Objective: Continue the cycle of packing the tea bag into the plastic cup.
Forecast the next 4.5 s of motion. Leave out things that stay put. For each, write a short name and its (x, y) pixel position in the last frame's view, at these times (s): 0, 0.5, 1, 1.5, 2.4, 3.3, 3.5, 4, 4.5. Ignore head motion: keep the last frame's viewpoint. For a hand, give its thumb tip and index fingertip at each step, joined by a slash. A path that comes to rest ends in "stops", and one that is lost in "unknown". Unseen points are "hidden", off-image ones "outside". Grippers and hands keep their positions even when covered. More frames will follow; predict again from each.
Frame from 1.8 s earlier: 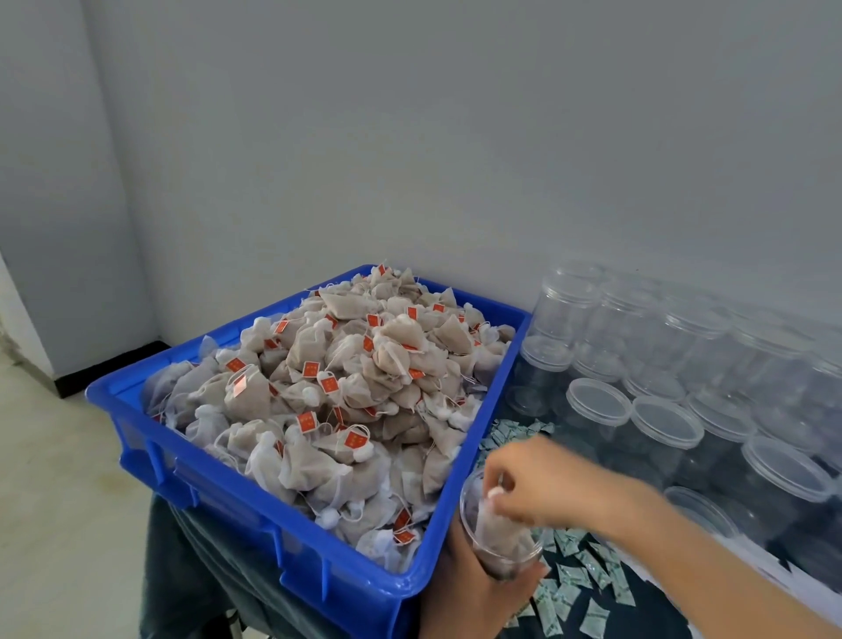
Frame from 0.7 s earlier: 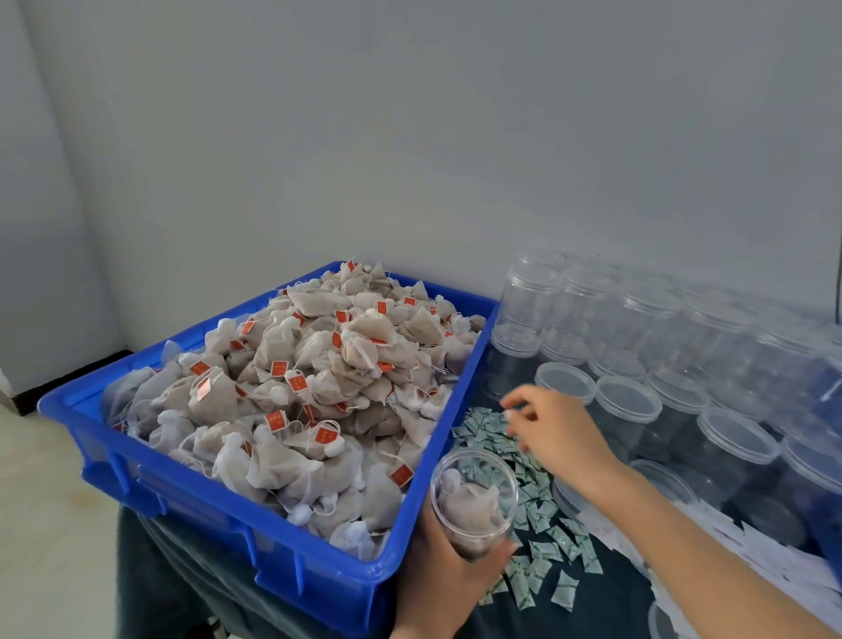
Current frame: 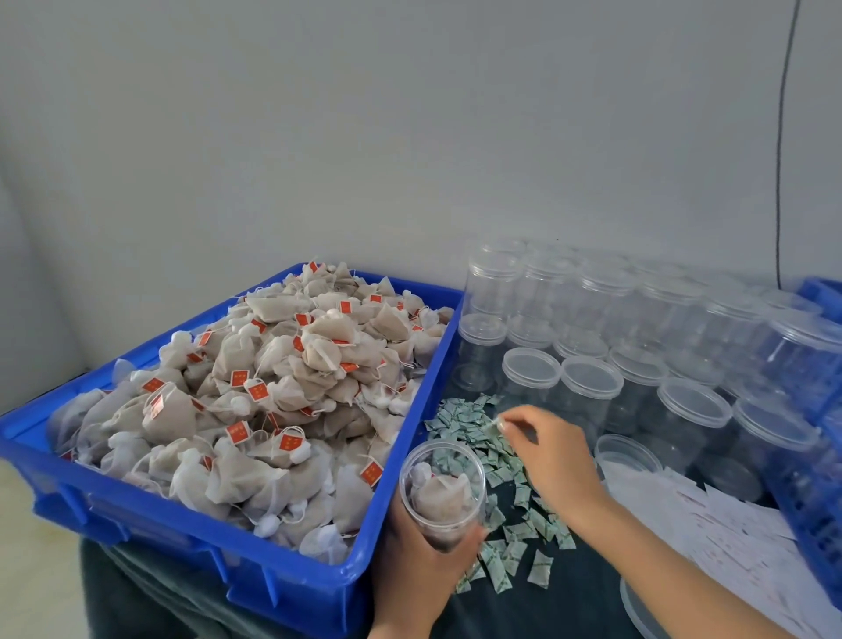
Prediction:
clear plastic cup: (443, 494) (438, 494) (654, 566) (626, 579) (626, 577) outside outside outside outside
mesh tea bag: (442, 497) (441, 498) (656, 570) (635, 578) (636, 577) hidden hidden hidden hidden
small green sachet: (491, 424) (419, 487) (645, 546) hidden hidden hidden hidden hidden hidden
white paper label: hidden hidden hidden (753, 617) hidden outside outside hidden hidden
left hand: (493, 537)/(406, 461) (493, 537)/(404, 460) outside/(630, 511) outside/(595, 533) outside/(596, 533) outside outside outside outside
right hand: (498, 421)/(491, 418) (600, 471)/(586, 464) (736, 575)/(730, 536) (749, 597)/(724, 568) (759, 527)/(727, 494) outside outside outside outside

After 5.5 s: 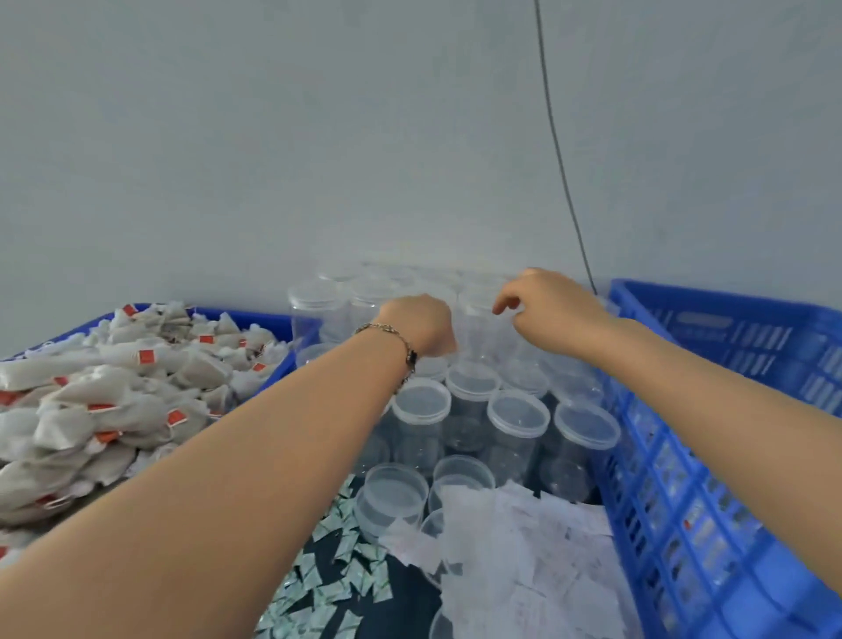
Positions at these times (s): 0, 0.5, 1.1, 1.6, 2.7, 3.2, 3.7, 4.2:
clear plastic cup: (426, 332) (426, 332) (427, 328) (414, 356) (356, 605) (356, 623) (349, 622) (349, 605)
clear plastic lid: (428, 299) (428, 299) (429, 300) (416, 321) (365, 554) (355, 576) (341, 576) (349, 455)
left hand: (449, 339)/(433, 338) (422, 347)/(417, 346) (436, 332)/(412, 316) (443, 359)/(377, 320) outside/(357, 541) outside/(355, 555) outside/(346, 554) outside/(337, 552)
right hand: (518, 312)/(487, 309) (434, 352)/(457, 330) (440, 341)/(455, 319) (444, 390)/(451, 338) (300, 585)/(386, 518) (296, 621)/(306, 527) (265, 625)/(274, 533) (318, 514)/(322, 420)

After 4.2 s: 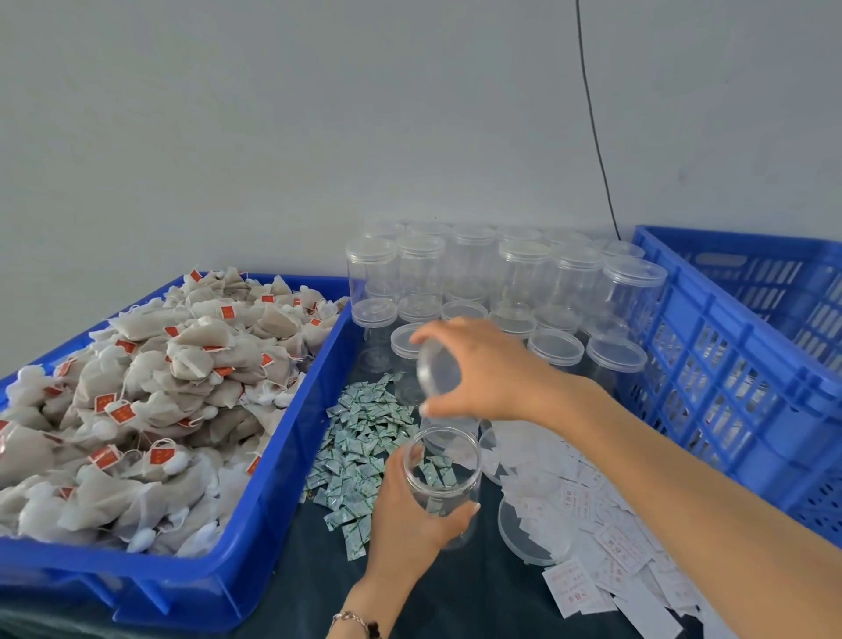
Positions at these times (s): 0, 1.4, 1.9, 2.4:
clear plastic cup: (443, 484) (329, 475) stops
clear plastic lid: (438, 368) (488, 406) stops
mesh tea bag: hidden (186, 351) (197, 353) (232, 314)
left hand: (479, 514)/(430, 445) (373, 500)/(299, 442) unknown
right hand: (423, 408)/(415, 341) (190, 362)/(188, 320) (171, 362)/(189, 325) (221, 300)/(230, 300)

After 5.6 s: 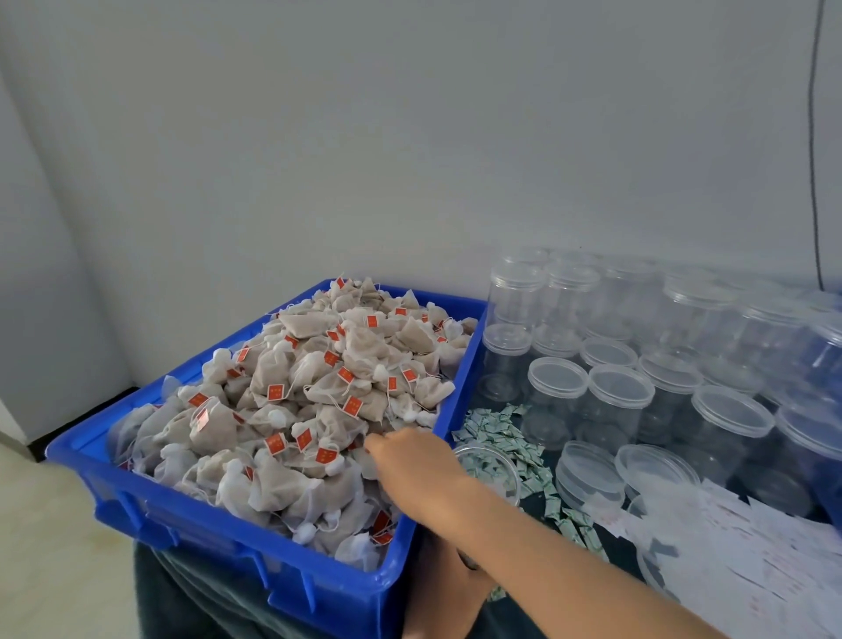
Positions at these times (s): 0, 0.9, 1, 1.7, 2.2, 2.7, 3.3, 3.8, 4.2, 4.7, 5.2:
clear plastic cup: hidden hidden hidden (478, 504) (478, 509) (480, 502) (478, 503) (478, 501) (553, 504) (671, 613) (672, 615)
mesh tea bag: hidden hidden hidden hidden (428, 394) (432, 402) (488, 498) (489, 496) (559, 510) (684, 622) (681, 620)
small green sachet: hidden hidden hidden hidden hidden hidden (528, 514) (490, 479) (558, 490) (696, 605) (697, 609)

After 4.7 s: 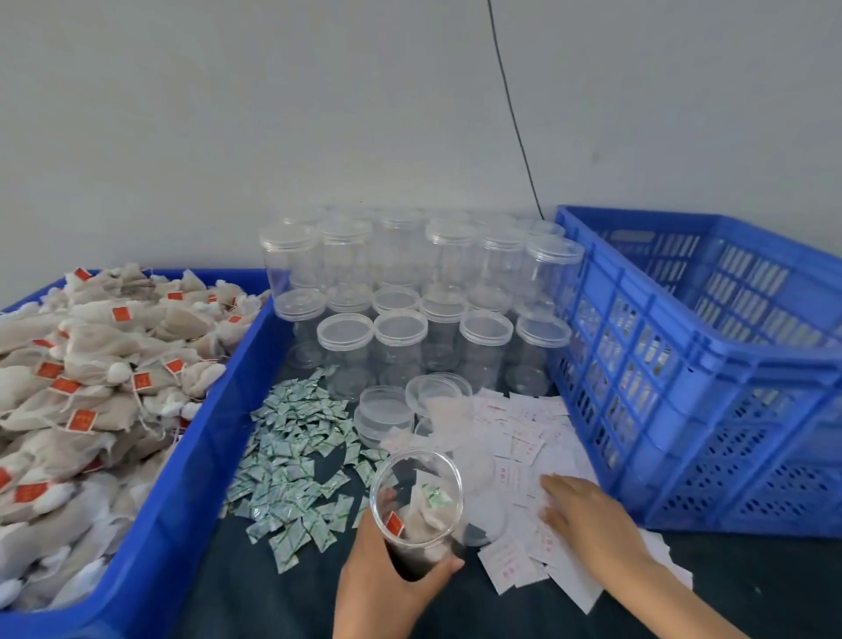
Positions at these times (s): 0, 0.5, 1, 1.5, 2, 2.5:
clear plastic cup: (417, 511) (418, 512) (416, 513) (479, 449) (784, 157) (719, 359)
white paper label: (559, 498) (546, 477) (420, 504) (471, 457) (796, 130) hidden
left hand: (470, 574)/(401, 484) (469, 579)/(395, 487) (468, 571)/(394, 485) (521, 515)/(443, 404) (811, 243)/(714, 108) (723, 336)/(720, 327)
right hand: (538, 494)/(536, 458) (519, 467)/(524, 471) (415, 476)/(420, 476) (522, 428)/(518, 417) outside (776, 325)/(761, 331)

